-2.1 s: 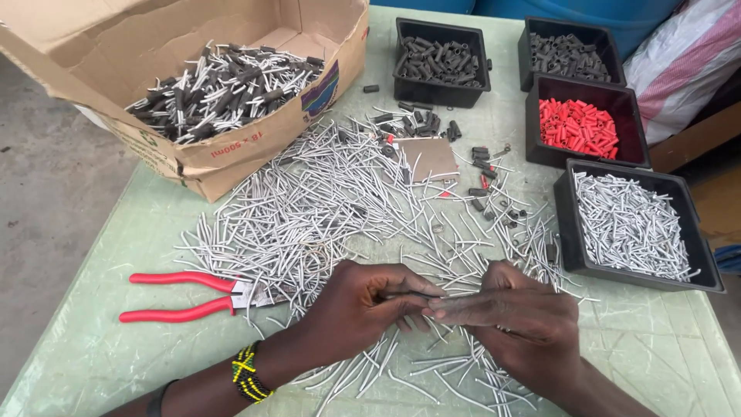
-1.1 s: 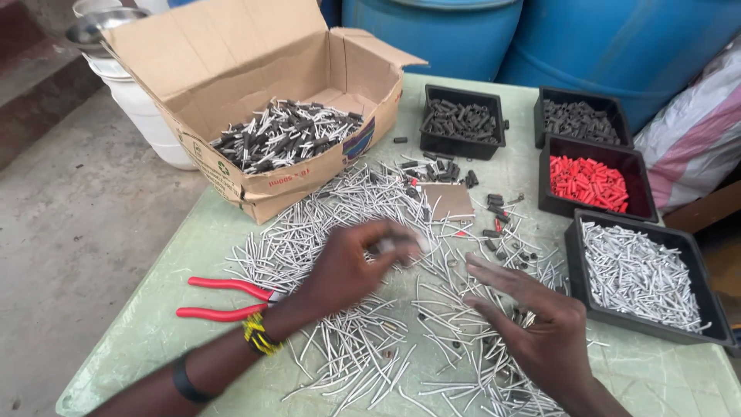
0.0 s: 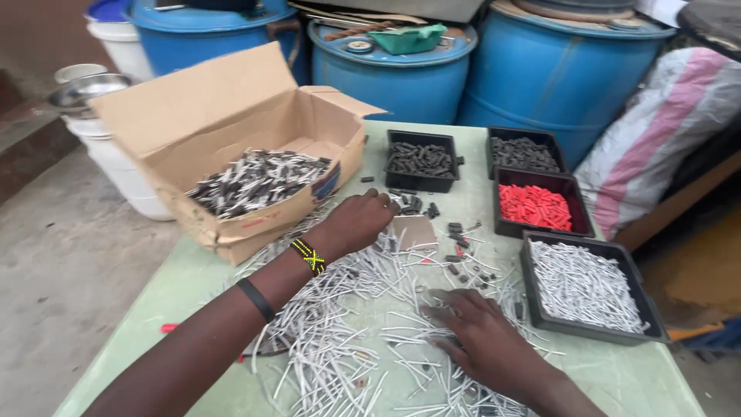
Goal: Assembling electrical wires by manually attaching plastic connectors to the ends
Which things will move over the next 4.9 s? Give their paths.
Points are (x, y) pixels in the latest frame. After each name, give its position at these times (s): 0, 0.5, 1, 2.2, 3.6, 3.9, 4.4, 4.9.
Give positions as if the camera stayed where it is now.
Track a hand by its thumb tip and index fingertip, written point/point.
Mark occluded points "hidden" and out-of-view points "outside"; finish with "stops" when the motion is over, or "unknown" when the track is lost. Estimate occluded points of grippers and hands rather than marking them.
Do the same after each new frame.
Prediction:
black plastic connector sleeve: hidden hidden (381, 284) hidden (391, 309) (377, 295) (379, 300) (391, 315)
short white wire: hidden hidden (425, 297) hidden (362, 307) (352, 294) (353, 299) (361, 312)
short white wire: hidden hidden hidden hidden hidden (394, 301) (403, 299) (407, 314)
left hand: (370, 223)/(389, 215) (395, 208)/(410, 207) (381, 290)/(387, 277) (383, 323)/(397, 316) (388, 314)/(383, 310) (378, 301)/(373, 294) (377, 306)/(371, 297) (387, 319)/(382, 312)
right hand: (433, 343)/(422, 310) (431, 324)/(432, 313) (431, 307)/(434, 302) (405, 352)/(407, 324) (410, 328)/(409, 311) (410, 340)/(405, 327) (430, 310)/(430, 302) (422, 321)/(417, 312)

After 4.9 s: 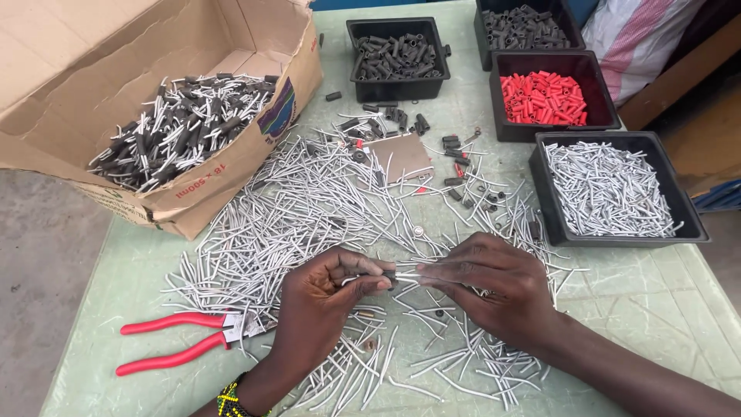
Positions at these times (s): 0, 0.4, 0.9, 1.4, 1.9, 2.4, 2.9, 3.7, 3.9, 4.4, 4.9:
black plastic connector sleeve: (388, 276) (388, 269) (369, 247) (376, 258) (390, 272) (392, 278) (389, 273) (397, 288) (394, 282) hidden hidden
short white wire: (352, 278) (351, 273) (351, 268) (350, 262) (358, 274) (362, 280) (355, 274) (364, 287) (359, 285) hidden hidden
short white wire: (408, 275) (405, 271) (388, 245) (396, 254) (405, 271) (408, 278) (408, 274) (412, 290) (413, 283) hidden hidden
short white wire: hidden hidden hidden hidden (411, 265) (412, 271) (415, 268) (416, 285) (419, 278) hidden hidden
left hand: (384, 281)/(377, 274) (374, 266)/(378, 264) (356, 254)/(360, 247) (373, 270)/(375, 254) (389, 279)/(385, 265) (393, 284)/(380, 269) (384, 279)/(377, 268) (398, 298)/(381, 289) (394, 292)/(373, 287) (349, 255)/(337, 250) (212, 144)/(215, 106)
right hand: (427, 279)/(420, 272) (432, 283)/(411, 264) (479, 214)/(451, 207) (433, 268)/(437, 260) (427, 274)/(422, 257) (437, 278)/(421, 272) (439, 275)/(429, 268) (426, 291)/(413, 279) (419, 300)/(414, 269) (442, 251)/(432, 232) (420, 315)/(396, 263)

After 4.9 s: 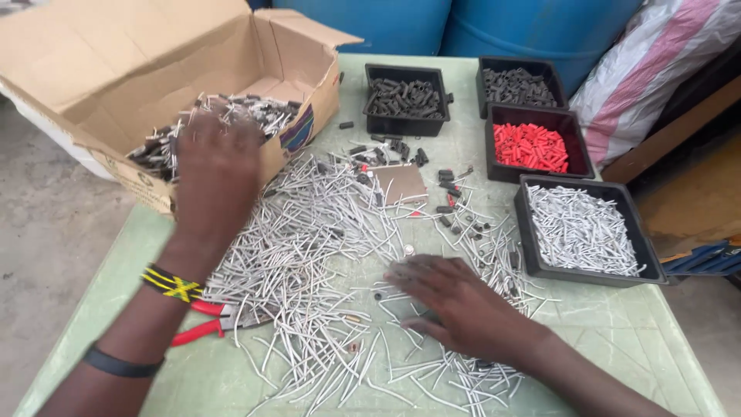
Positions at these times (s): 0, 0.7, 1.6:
black plastic connector sleeve: hidden (448, 191) (382, 253)
short white wire: hidden (400, 287) (411, 255)
left hand: (239, 151)/(248, 120) (430, 201)/(437, 199) (380, 263)/(384, 247)
right hand: (404, 325)/(387, 275) (420, 302)/(408, 281) (429, 265)/(430, 253)

